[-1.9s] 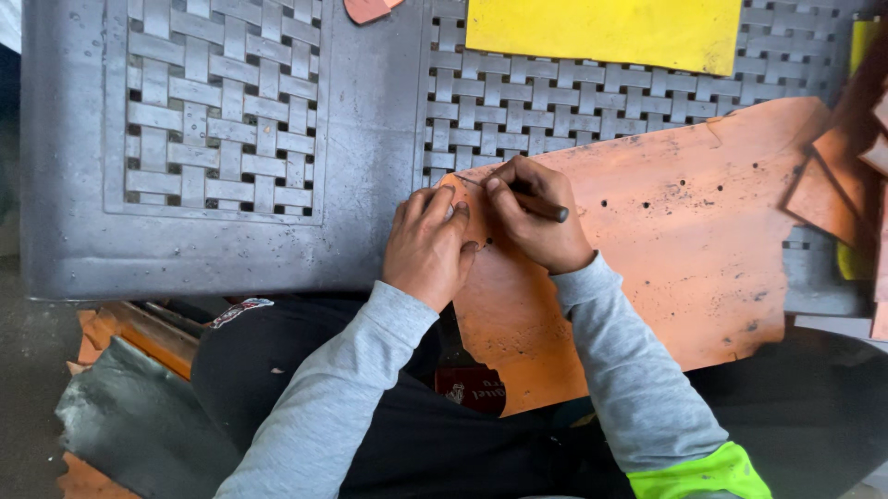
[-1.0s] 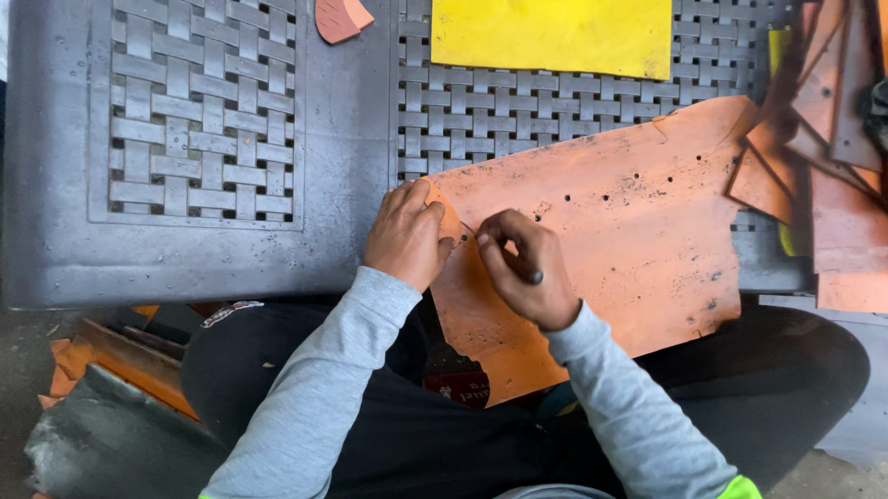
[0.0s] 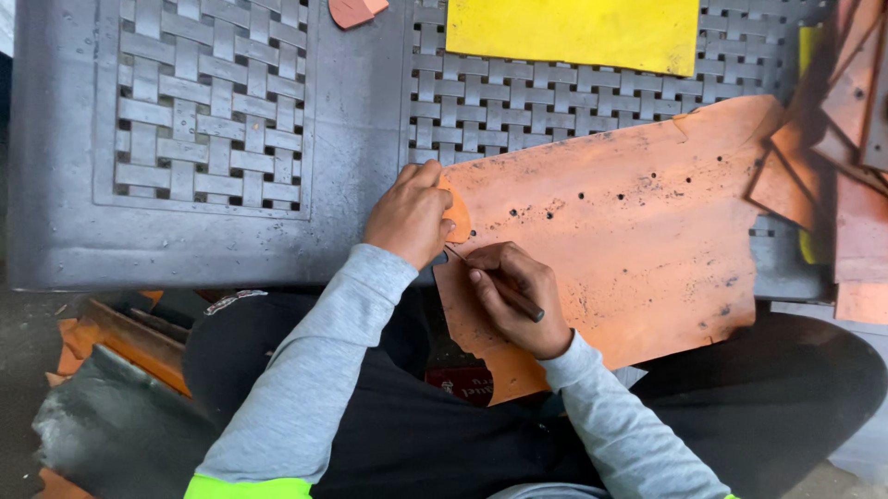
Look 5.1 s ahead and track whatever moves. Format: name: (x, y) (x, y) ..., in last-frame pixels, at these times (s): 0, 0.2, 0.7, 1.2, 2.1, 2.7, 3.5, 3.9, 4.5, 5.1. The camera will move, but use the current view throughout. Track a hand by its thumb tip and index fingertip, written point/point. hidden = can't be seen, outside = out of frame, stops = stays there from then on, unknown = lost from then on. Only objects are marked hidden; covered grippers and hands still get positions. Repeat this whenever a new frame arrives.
wooden-handled awl: (499, 284) (496, 280) (495, 288) (557, 151) (426, 166) (416, 163) (424, 174) (417, 177) (416, 131) (408, 121)
small curved orange template: (457, 212) (456, 211) (452, 213) (435, 192) (433, 206) (427, 204) (434, 203) (435, 207) (429, 192) (429, 193)
left hand: (447, 230)/(444, 211) (449, 229)/(444, 211) (435, 224)/(437, 212) (472, 242)/(459, 213) (491, 221)/(482, 185) (495, 229)/(480, 190) (486, 226)/(478, 195) (488, 221)/(485, 185) (487, 228)/(464, 208) (485, 227)/(462, 201)
right hand: (479, 274)/(475, 264) (472, 269)/(469, 259) (487, 269)/(489, 264) (528, 153)/(527, 139) (417, 189)/(434, 180) (412, 184)/(429, 170) (409, 193)/(424, 182) (412, 197)/(425, 185) (398, 152)/(405, 146) (398, 140)/(411, 129)

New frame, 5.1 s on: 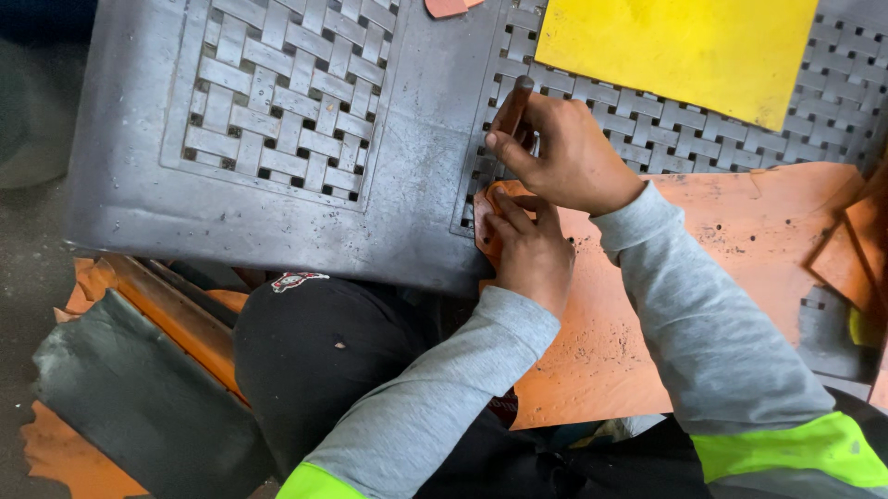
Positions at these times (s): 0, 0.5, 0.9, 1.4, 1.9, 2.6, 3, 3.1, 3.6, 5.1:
wooden-handled awl: (506, 125) (506, 120) (701, 203) (687, 340) (686, 340) (687, 311) (682, 306) (683, 302) (684, 304) (601, 240)
small curved orange template: (497, 198) (496, 197) (504, 217) (515, 246) (465, 205) (530, 147) (496, 112) (520, 144) (563, 227) (552, 221)
left hand: (548, 243)/(529, 212) (552, 240)/(523, 217) (524, 232)/(521, 226) (522, 270)/(500, 243) (467, 230)/(445, 211) (510, 112)/(517, 116) (471, 103)/(481, 85) (496, 134)/(505, 110) (531, 170)/(533, 157) (517, 182)/(534, 172)
right hand: (494, 143)/(505, 134) (505, 130)/(513, 125) (698, 196)/(707, 198) (669, 342)/(673, 324) (665, 337)/(668, 322) (663, 317)/(666, 298) (654, 310)/(658, 291) (654, 308)/(659, 288) (656, 310)/(658, 290) (550, 271)/(564, 238)

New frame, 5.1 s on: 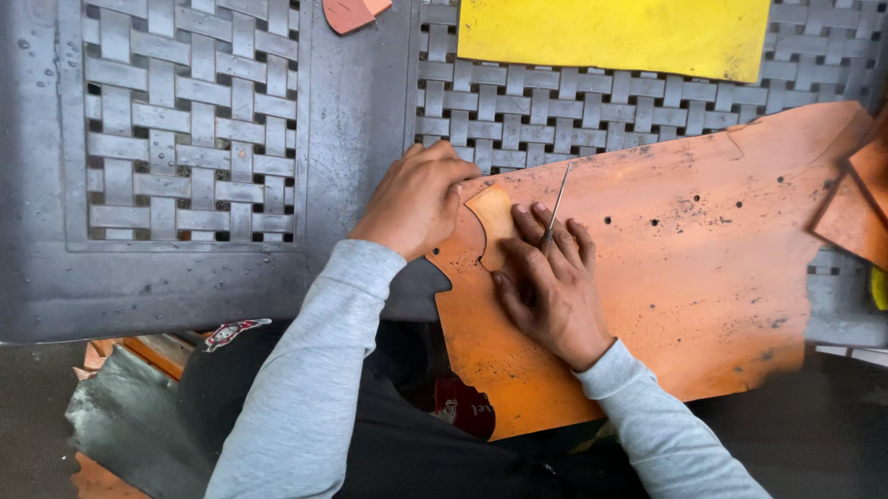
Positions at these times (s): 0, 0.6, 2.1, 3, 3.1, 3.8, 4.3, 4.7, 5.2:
wooden-handled awl: (548, 236) (545, 238) (544, 233) (544, 232) (544, 232) (543, 231) (538, 235) (561, 206) (595, 165)
left hand: (454, 188)/(472, 173) (449, 185)/(465, 174) (448, 196)/(480, 182) (450, 197)/(480, 182) (452, 197)/(479, 182) (465, 200)/(478, 181) (460, 201)/(478, 167) (493, 251)/(491, 219) (494, 250)/(486, 218)

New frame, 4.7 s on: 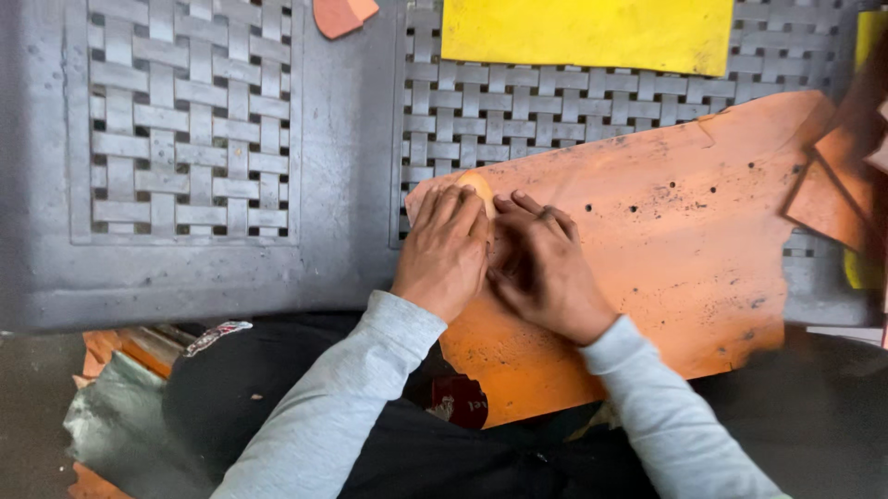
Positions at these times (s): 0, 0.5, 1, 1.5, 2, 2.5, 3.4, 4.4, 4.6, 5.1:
wooden-handled awl: (546, 189) (576, 147) (552, 146) (556, 166) (558, 253) (577, 281) (528, 307) (475, 104) (474, 103) (469, 113)
small curved orange template: (480, 194) (484, 191) (482, 182) (487, 190) (488, 200) (486, 200) (487, 198) (478, 174) stops
left hand: (482, 236)/(479, 204) (483, 235)/(474, 204) (483, 232)/(474, 197) (483, 230)/(477, 204) (483, 233)/(478, 199) (475, 226)/(475, 209) (474, 221)/(478, 208) (504, 224)/(487, 190) stops
right hand: (498, 264)/(505, 214) (557, 134)/(549, 134) (537, 135)/(533, 142) (537, 156)/(537, 166) (540, 242)/(540, 254) (562, 275)/(556, 274) (520, 298)/(518, 284) (446, 113)/(469, 127) (447, 112)/(473, 128) (451, 117)/(471, 119)

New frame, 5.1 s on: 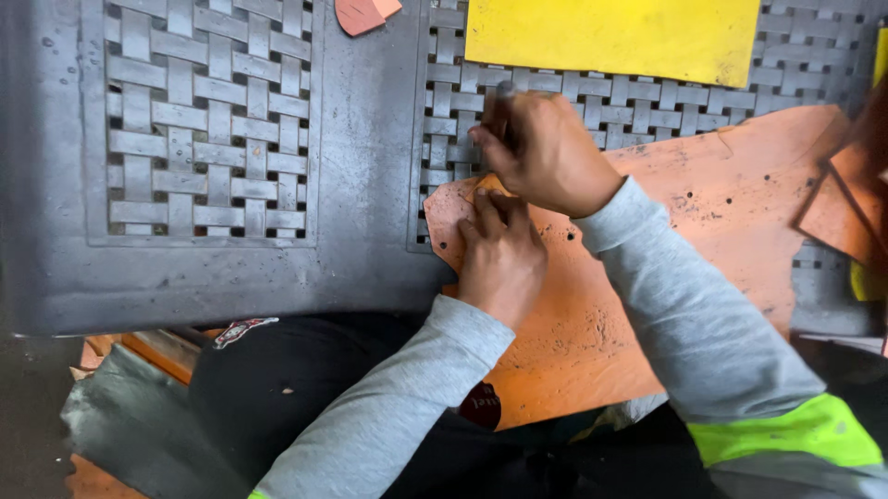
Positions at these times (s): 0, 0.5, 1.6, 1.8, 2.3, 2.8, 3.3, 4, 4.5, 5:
wooden-handled awl: (494, 128) (635, 180) (528, 251) (515, 252) (481, 249) (528, 211) (513, 190) (495, 225) (656, 283) (650, 261)
small curved orange template: (494, 187) (500, 206) (497, 193) (496, 192) (491, 186) (496, 198) (490, 200) (488, 201) (486, 202) (444, 190)
left hand: (519, 237)/(504, 210) (505, 248)/(482, 186) (496, 251)/(485, 177) (487, 243)/(485, 180) (489, 236)/(486, 180) (503, 253)/(484, 179) (503, 254)/(482, 180) (500, 252)/(487, 181) (487, 238)/(478, 182) (433, 218)/(444, 167)
right hand: (477, 131)/(495, 133) (605, 163)/(603, 175) (504, 248)/(500, 229) (493, 247)/(492, 227) (477, 251)/(487, 237) (510, 218)/(515, 215) (499, 204)/(508, 205) (495, 228)/(483, 211) (643, 264)/(639, 247) (632, 266)/(628, 248)

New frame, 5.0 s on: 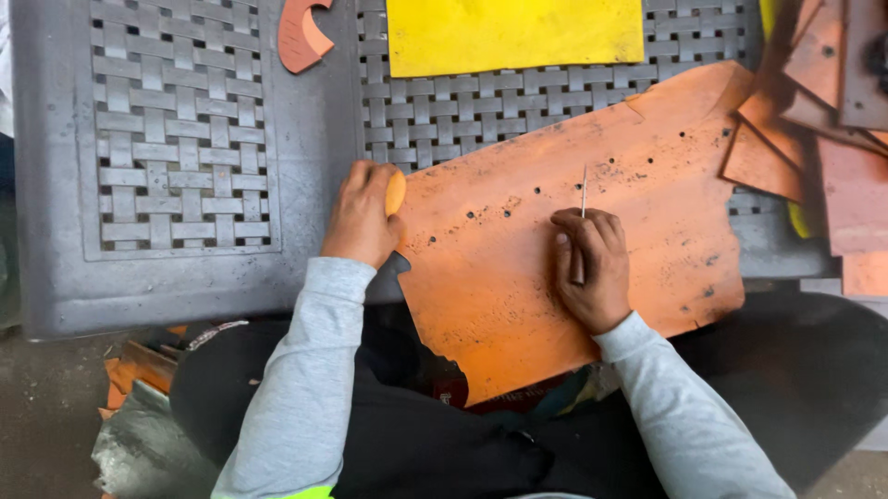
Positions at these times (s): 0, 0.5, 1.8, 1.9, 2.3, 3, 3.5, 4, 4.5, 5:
wooden-handled awl: (581, 229) (578, 227) (715, 194) (715, 193) (685, 208) (563, 210) (527, 222) (516, 219) stops
small curved orange template: (395, 191) (360, 158) (371, 184) (379, 182) (412, 180) (516, 190) (478, 192) stops
left hand: (389, 217)/(392, 171) (353, 173)/(361, 149) (374, 190)/(370, 182) (376, 194)/(373, 182) (411, 202)/(415, 148) (454, 162)/(447, 142) (424, 174)/(442, 151) (426, 184)/(457, 156) (417, 169)/(444, 144) (399, 148)/(425, 129)
right hand: (567, 235)/(559, 219) (564, 219)/(559, 204) (695, 189)/(704, 177) (689, 191)/(699, 183) (656, 198)/(670, 179) (527, 205)/(537, 195) (492, 234)/(503, 206) (493, 226)/(492, 207) stops

